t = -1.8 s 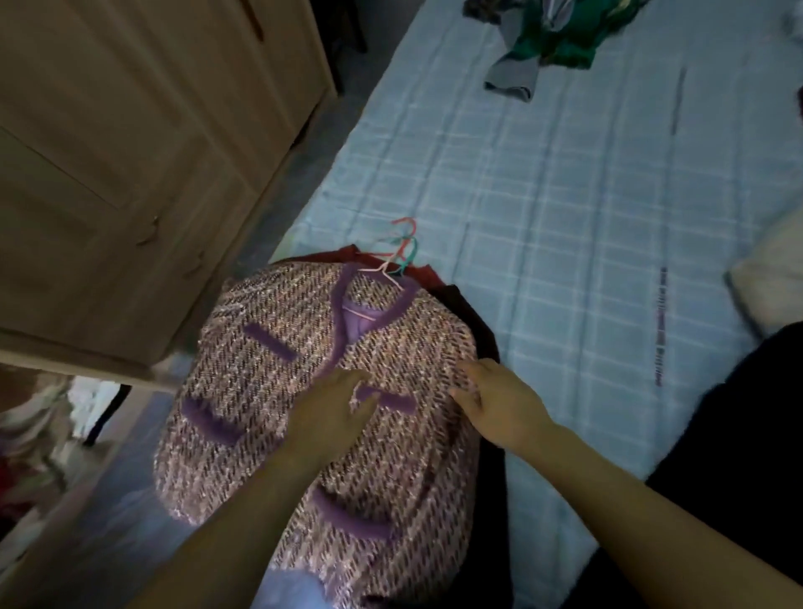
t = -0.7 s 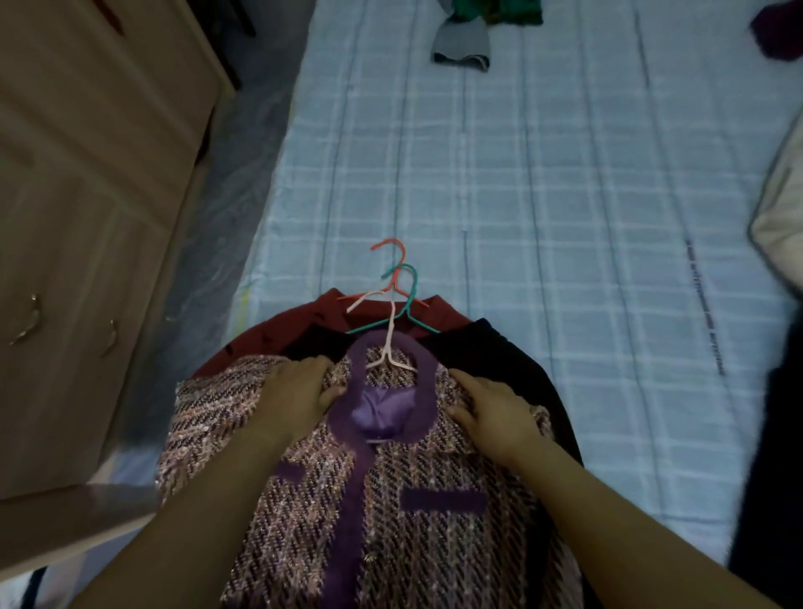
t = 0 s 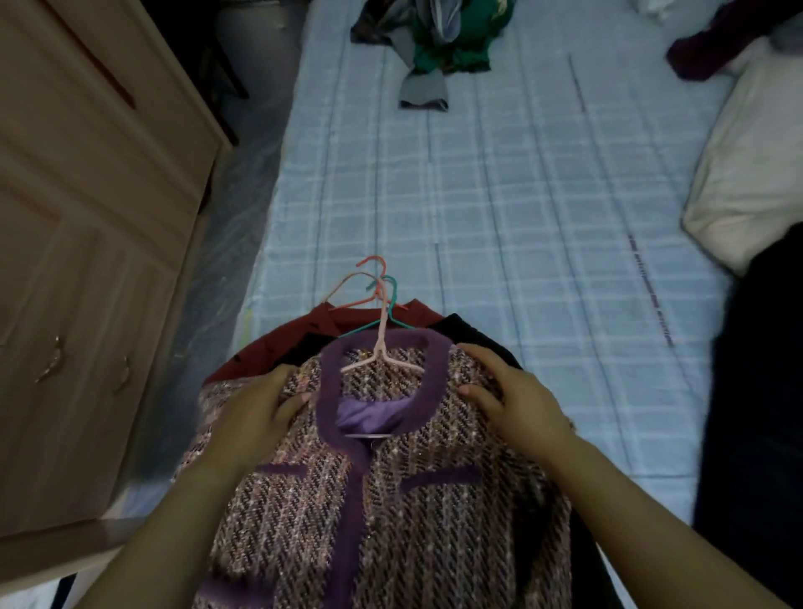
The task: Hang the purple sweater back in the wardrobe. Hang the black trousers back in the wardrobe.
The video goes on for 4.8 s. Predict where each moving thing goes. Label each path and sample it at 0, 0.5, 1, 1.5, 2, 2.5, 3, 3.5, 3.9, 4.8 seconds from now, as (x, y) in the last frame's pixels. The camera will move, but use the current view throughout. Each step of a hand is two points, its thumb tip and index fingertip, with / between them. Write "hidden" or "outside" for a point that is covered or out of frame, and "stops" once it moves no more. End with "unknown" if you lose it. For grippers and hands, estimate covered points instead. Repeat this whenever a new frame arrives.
purple-trimmed tweed sweater on pink hanger: (358, 496) outside hidden hidden hidden outside outside stops
left hand: (307, 392)/(301, 372) outside unknown
right hand: (460, 382)/(458, 339) outside unknown

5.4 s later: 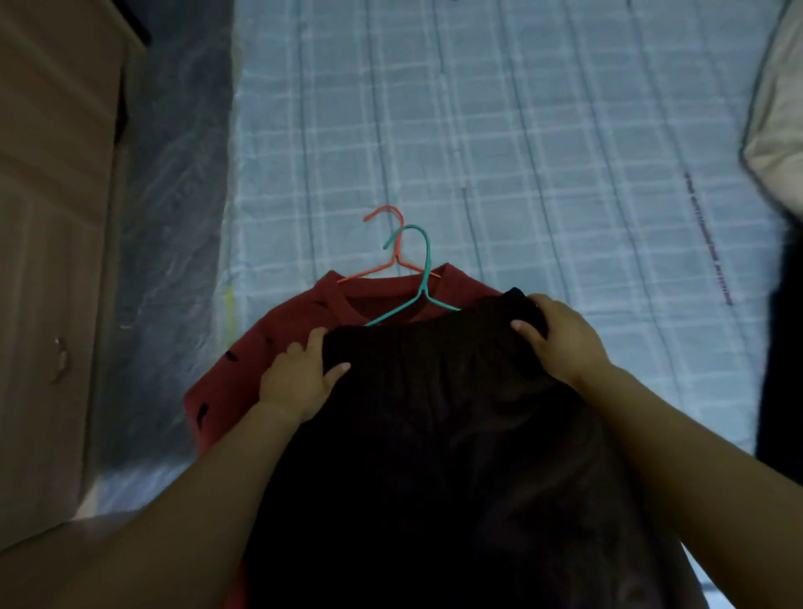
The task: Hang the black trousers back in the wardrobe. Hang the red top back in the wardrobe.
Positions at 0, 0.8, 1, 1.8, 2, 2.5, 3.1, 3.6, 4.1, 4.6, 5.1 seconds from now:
brownish-black trousers on teal hanger: (452, 465) outside outside (735, 405) (679, 414) (700, 351) stops
red top with black dashes on orange hanger: (257, 364) (257, 364) (257, 364) (257, 364) (257, 364) (257, 364) (257, 364) (387, 437) (391, 449) outside outside
left hand: (346, 361)/(317, 329) outside unknown
right hand: (515, 321)/(525, 305) outside unknown

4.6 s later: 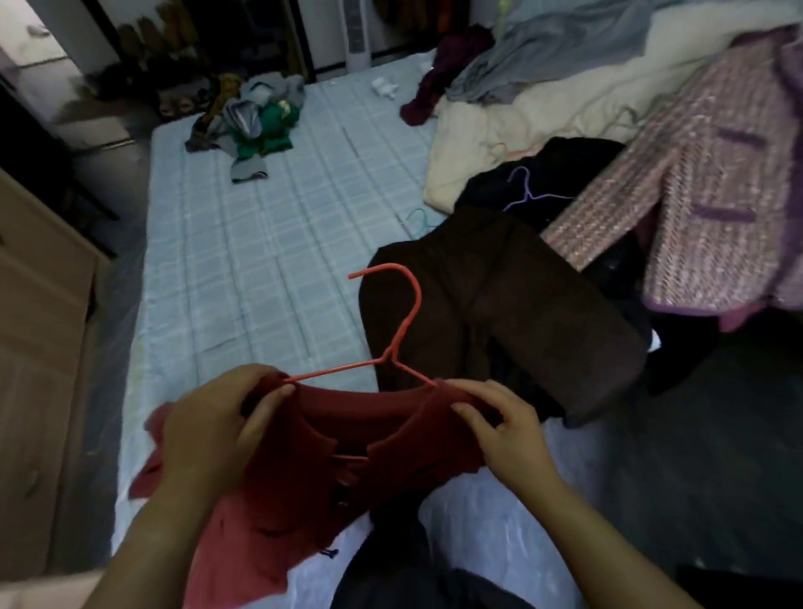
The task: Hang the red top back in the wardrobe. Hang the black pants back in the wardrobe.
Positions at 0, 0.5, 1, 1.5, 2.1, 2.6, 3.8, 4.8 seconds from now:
brownish-black trousers on teal hanger: (489, 301) (489, 301) (489, 301) (489, 301) (489, 301) (489, 301) (489, 301) (482, 328)
red top with black dashes on orange hanger: (320, 477) (527, 454) (773, 311) outside (713, 212) (682, 291) stops
left hand: (287, 388)/(281, 385) (669, 336)/(637, 319) outside outside (771, 38)/(736, 36) (694, 78)/(664, 82) (425, 244)/(414, 246) (440, 203)/(440, 208)
right hand: (453, 402)/(441, 383) outside outside outside outside (729, 57)/(707, 65) (461, 223)/(460, 219) (493, 184)/(482, 191)

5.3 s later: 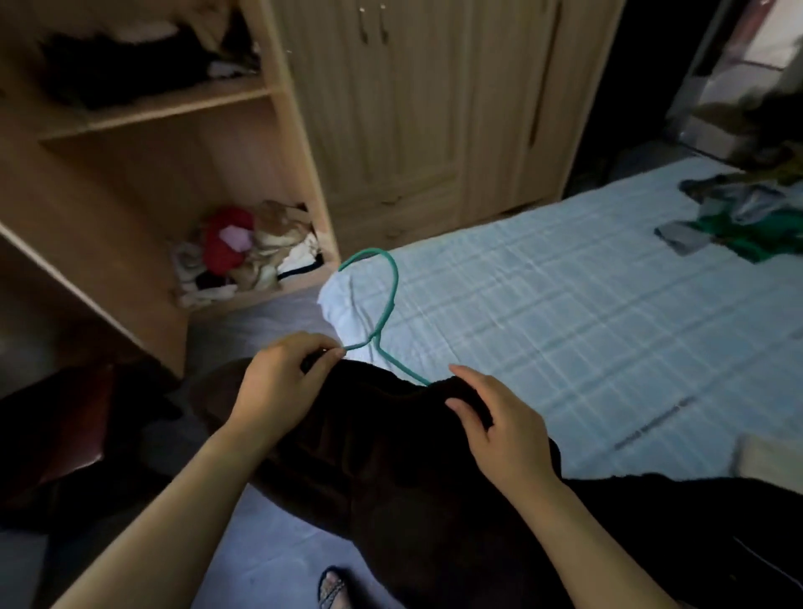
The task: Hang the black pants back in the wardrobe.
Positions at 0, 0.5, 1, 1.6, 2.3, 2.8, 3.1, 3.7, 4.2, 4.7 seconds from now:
brownish-black trousers on teal hanger: (401, 477) (160, 382) (155, 250) (152, 73) outside outside outside outside stops
left hand: (338, 351)/(340, 352) (104, 305)/(107, 307) (102, 176)/(115, 187) outside/(105, 7) outside outside outside outside outside outside
right hand: (449, 399)/(449, 366) (195, 301)/(198, 280) (181, 182)/(182, 166) (164, 12)/outside outside outside outside outside outside (216, 9)/outside

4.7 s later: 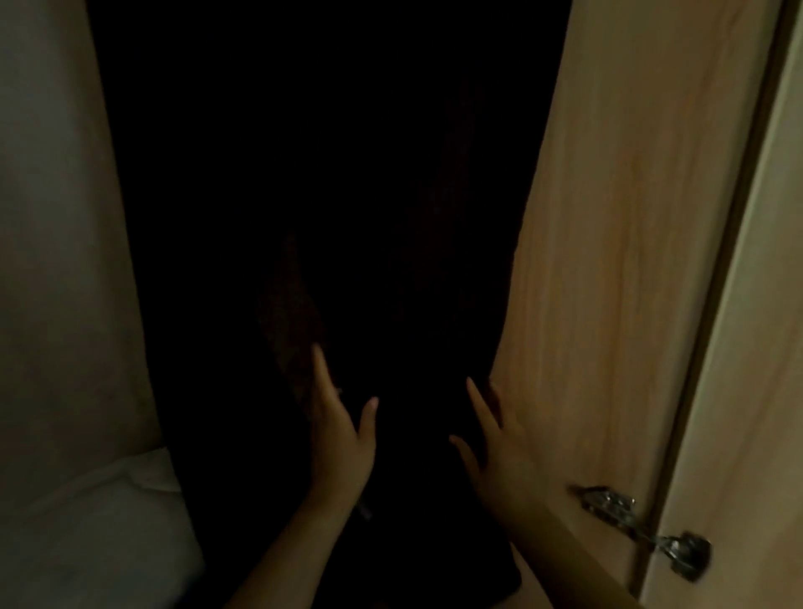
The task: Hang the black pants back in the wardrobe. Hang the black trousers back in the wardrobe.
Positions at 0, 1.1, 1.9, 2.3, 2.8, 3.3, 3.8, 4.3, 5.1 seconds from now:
left hand: (378, 388)/(323, 341) outside unknown

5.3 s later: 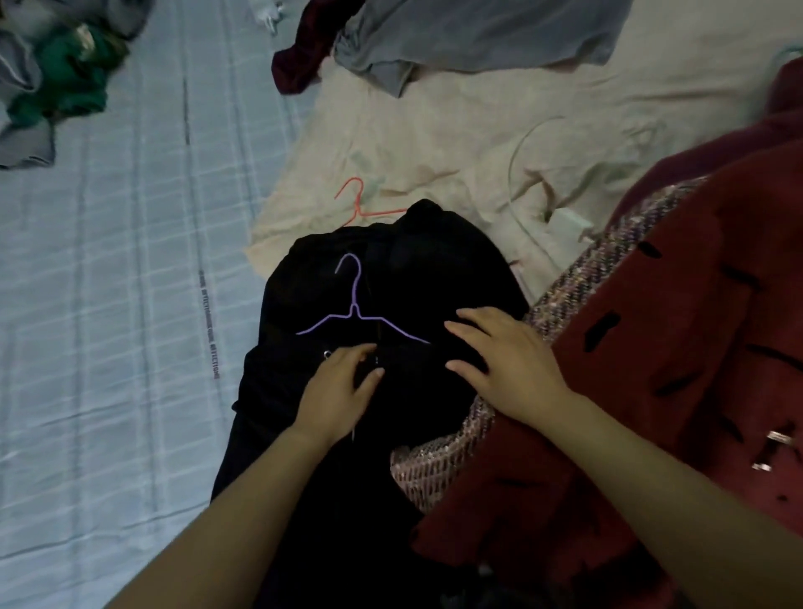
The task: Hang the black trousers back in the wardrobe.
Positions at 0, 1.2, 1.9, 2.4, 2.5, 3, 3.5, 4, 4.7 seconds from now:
black drawstring pants on purple hanger: (326, 471) (268, 570) outside outside outside hidden hidden hidden hidden
left hand: (382, 370)/(374, 346) (81, 604)/outside unknown
right hand: (448, 362)/(448, 320) (297, 456)/(288, 442) outside unknown

